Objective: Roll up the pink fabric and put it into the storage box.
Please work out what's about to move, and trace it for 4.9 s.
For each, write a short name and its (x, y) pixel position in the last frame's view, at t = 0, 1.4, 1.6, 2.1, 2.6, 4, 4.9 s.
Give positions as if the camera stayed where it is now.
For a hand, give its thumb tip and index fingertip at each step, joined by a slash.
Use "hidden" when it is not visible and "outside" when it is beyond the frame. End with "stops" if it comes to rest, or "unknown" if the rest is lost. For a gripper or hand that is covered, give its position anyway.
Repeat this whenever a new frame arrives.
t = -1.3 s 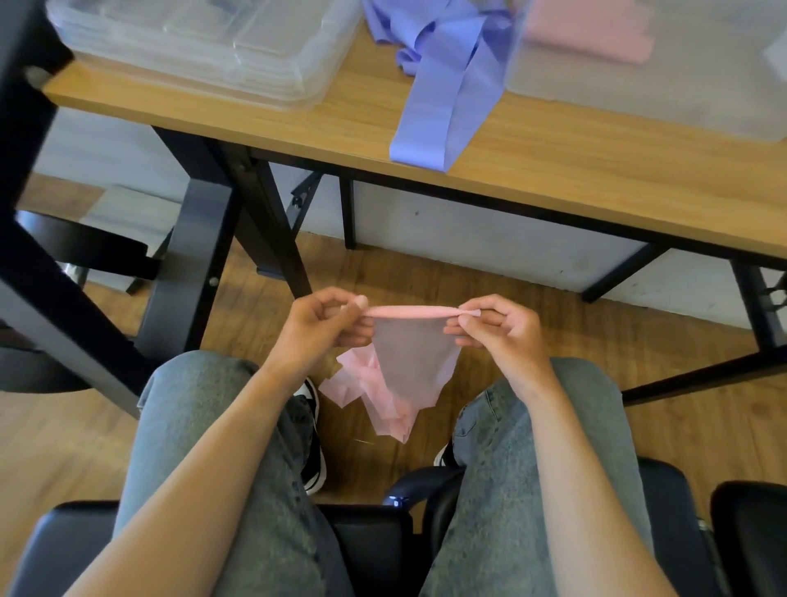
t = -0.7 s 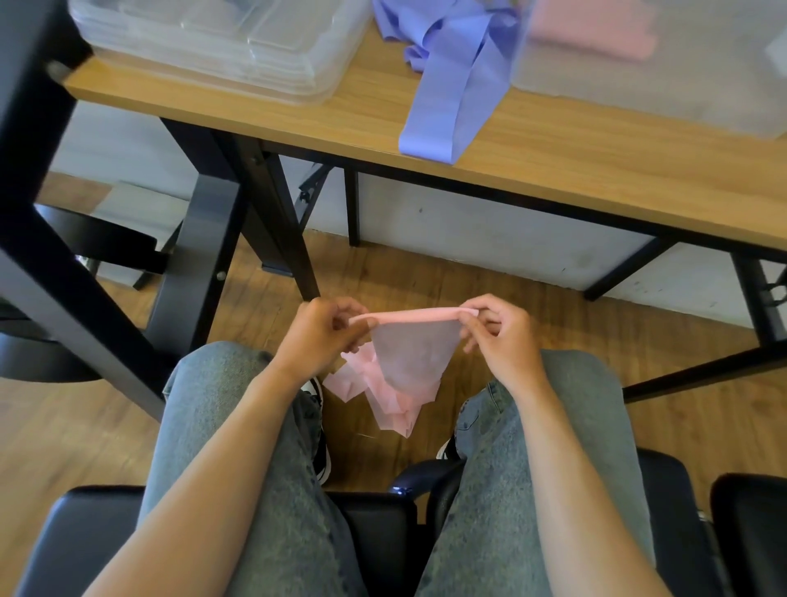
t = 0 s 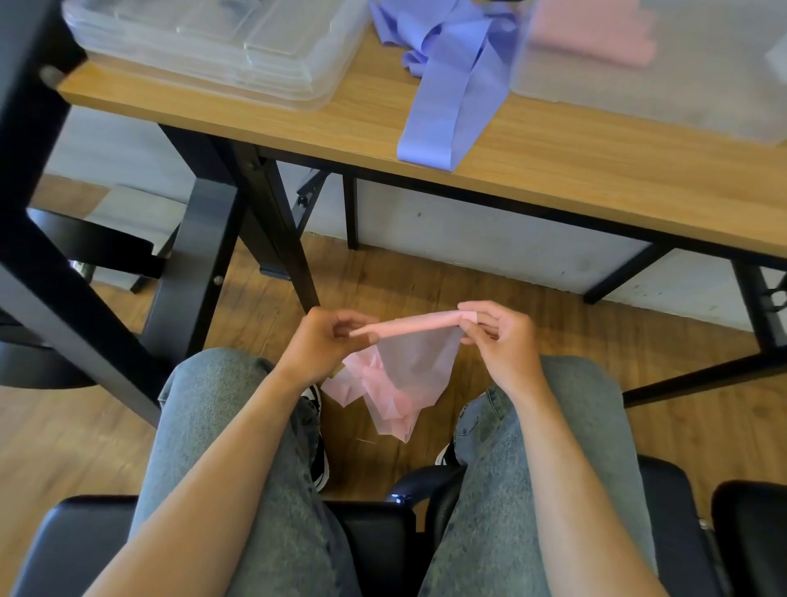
left hand: (372, 338)/(378, 321) (368, 313)/(371, 311) (369, 321)/(366, 304) (368, 325)/(373, 315) (368, 327)/(370, 305) (368, 317)/(372, 313) (364, 313)/(367, 309)
right hand: (464, 323)/(459, 306) (465, 313)/(462, 312) (464, 318)/(469, 293) (464, 326)/(460, 322) (461, 323)/(464, 300) (463, 320)/(458, 315) (455, 319)/(454, 315)

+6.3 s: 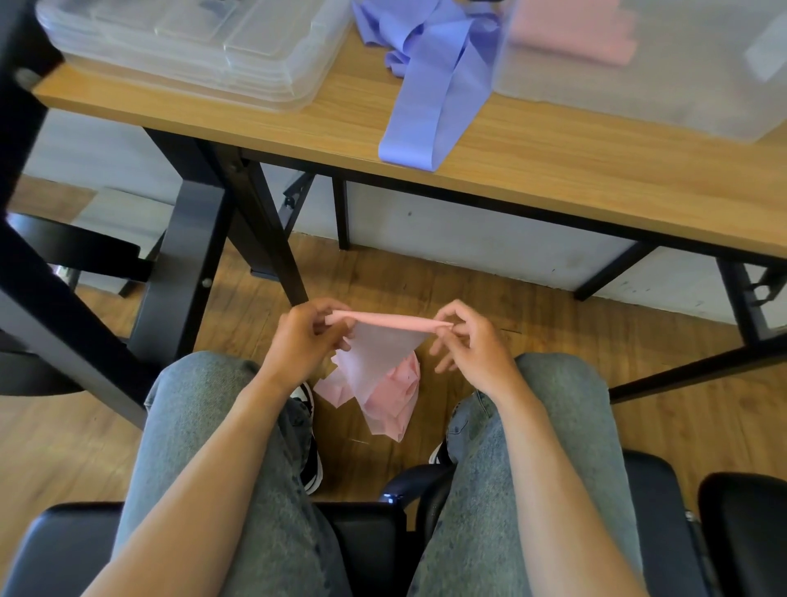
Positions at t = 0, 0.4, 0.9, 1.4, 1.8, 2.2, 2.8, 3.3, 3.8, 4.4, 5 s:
right hand: (441, 330)/(436, 328) (439, 318)/(439, 316) (440, 328)/(431, 318) (448, 324)/(440, 318) (438, 327)/(443, 293) (421, 339)/(419, 323) (435, 330)/(432, 313) (433, 332)/(424, 321) (432, 328)/(432, 328) (430, 339)/(421, 322) (434, 323)/(432, 316)

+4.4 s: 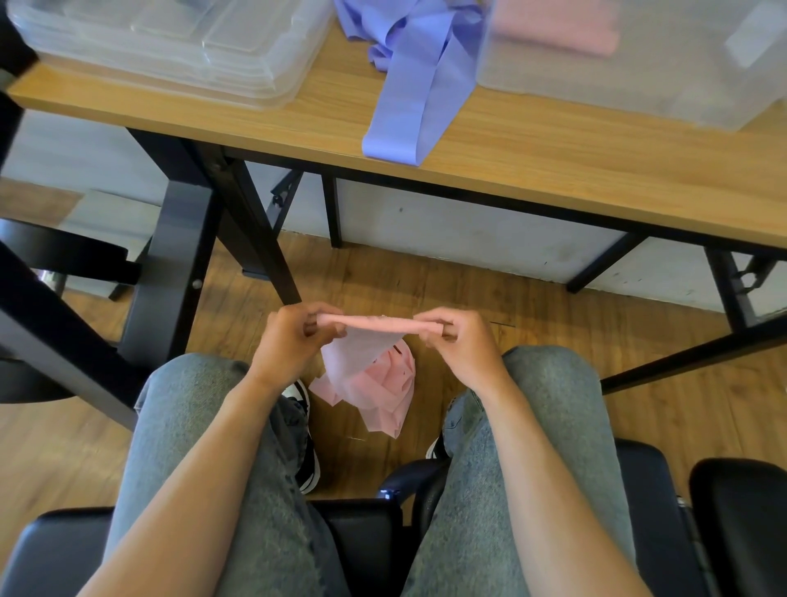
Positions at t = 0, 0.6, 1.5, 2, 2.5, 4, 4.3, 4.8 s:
left hand: (342, 330)/(344, 315) (338, 317)/(340, 307) (343, 310)/(347, 305) (347, 336)/(352, 321) (344, 345)/(343, 339) (350, 330)/(340, 331) (342, 319)/(340, 309) (345, 335)/(345, 308)
right hand: (422, 334)/(413, 317) (424, 318)/(422, 312) (426, 317)/(422, 310) (425, 343)/(414, 334) (416, 349)/(424, 346) (419, 335)/(420, 329) (418, 327)/(416, 320) (421, 337)/(418, 312)

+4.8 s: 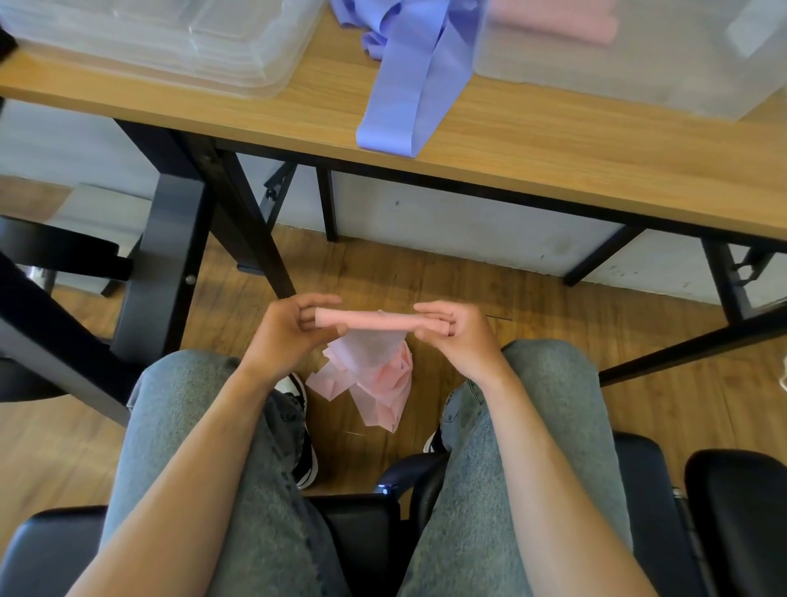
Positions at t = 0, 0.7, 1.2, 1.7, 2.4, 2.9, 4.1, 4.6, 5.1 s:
left hand: (341, 330)/(340, 304) (342, 317)/(342, 314) (346, 324)/(346, 314) (342, 319)/(343, 300) (341, 311)/(346, 305) (344, 325)/(344, 308) (343, 317)/(343, 307) stops
right hand: (418, 332)/(415, 307) (419, 317)/(417, 307) (415, 324)/(418, 319) (417, 322)/(416, 297) (417, 325)/(416, 304) (420, 323)/(417, 316) (418, 313)/(420, 309) (417, 325)/(415, 301) (415, 327)/(422, 312)

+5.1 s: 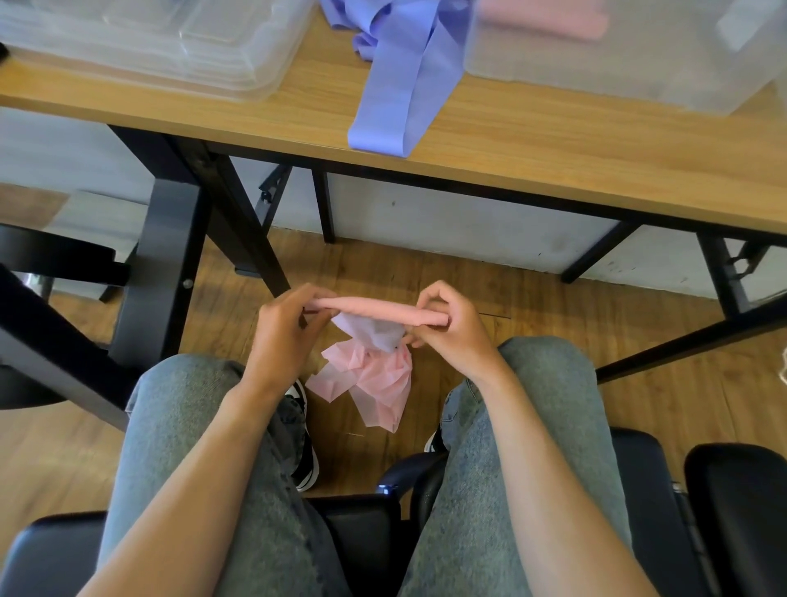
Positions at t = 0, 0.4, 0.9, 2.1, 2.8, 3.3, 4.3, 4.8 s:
left hand: (335, 314)/(337, 296) (331, 305)/(325, 286) (335, 304)/(337, 298) (341, 329)/(338, 299) (343, 306)/(343, 296) (344, 323)/(345, 312) (339, 322)/(341, 310) (335, 312)/(336, 298)
right hand: (412, 326)/(418, 311) (420, 310)/(416, 291) (420, 309)/(415, 294) (412, 319)/(419, 294) (425, 303)/(423, 297) (419, 320)/(416, 315) (419, 315)/(417, 310) (424, 309)/(424, 289)

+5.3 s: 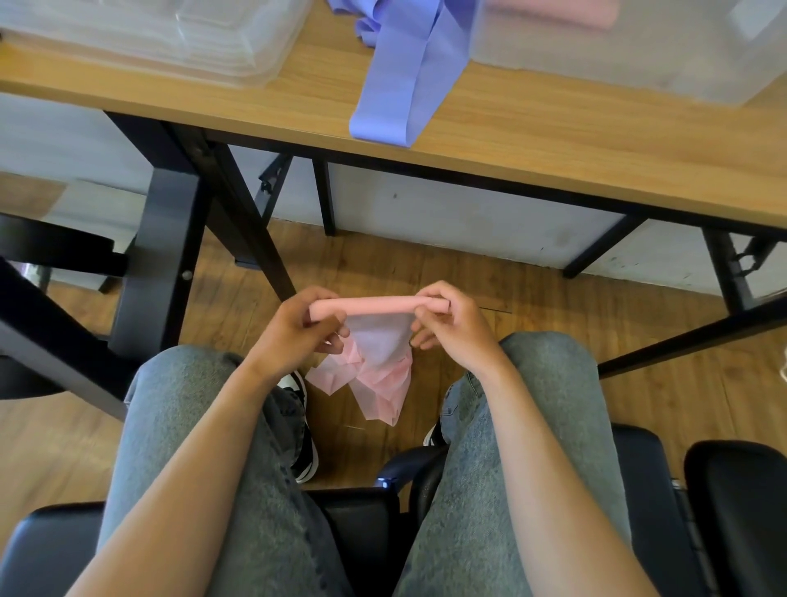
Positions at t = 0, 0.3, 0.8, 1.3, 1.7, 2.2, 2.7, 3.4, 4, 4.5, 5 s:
left hand: (342, 317)/(344, 305) (336, 299)/(340, 296) (350, 331)/(350, 313) (354, 315)/(352, 314) (349, 321)/(349, 303) (349, 316)/(356, 305) (352, 319)/(358, 311) (353, 319)/(358, 311) (353, 327)/(356, 310) stops
right hand: (420, 311)/(417, 304) (425, 297)/(420, 290) (424, 314)/(419, 305) (427, 303)/(427, 291) (421, 309)/(423, 286) (417, 313)/(420, 292) (418, 316)/(419, 293) (416, 315)/(416, 290) (419, 310)/(420, 284) stops

